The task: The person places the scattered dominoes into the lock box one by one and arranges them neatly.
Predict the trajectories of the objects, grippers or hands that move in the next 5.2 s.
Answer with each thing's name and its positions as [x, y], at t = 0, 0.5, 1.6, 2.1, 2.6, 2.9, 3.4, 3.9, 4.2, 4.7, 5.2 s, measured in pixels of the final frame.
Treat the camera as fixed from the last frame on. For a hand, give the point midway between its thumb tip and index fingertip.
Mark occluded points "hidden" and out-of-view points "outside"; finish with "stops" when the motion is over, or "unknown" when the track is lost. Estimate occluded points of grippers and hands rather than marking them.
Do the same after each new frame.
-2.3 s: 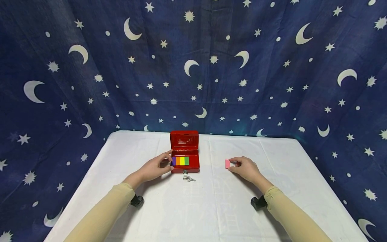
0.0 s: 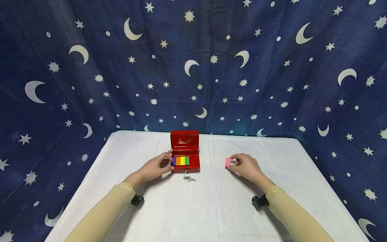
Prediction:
pink domino: [228, 162] [226, 161] [218, 159] [213, 159] [209, 158] [207, 157] [204, 157] [200, 157] [198, 156] [195, 155] [192, 156]
right hand: [231, 164] [229, 162] [221, 161] [217, 161] [212, 159] [210, 159] [207, 158] [203, 157] [201, 157] [197, 156] [195, 156]

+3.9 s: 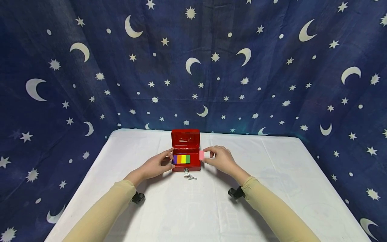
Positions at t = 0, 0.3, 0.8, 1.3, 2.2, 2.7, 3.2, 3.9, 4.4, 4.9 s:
pink domino: [201, 155] [199, 155] [196, 154] [193, 154] [192, 157] stops
right hand: [204, 156] [202, 156] [198, 155] [196, 155] [195, 158] stops

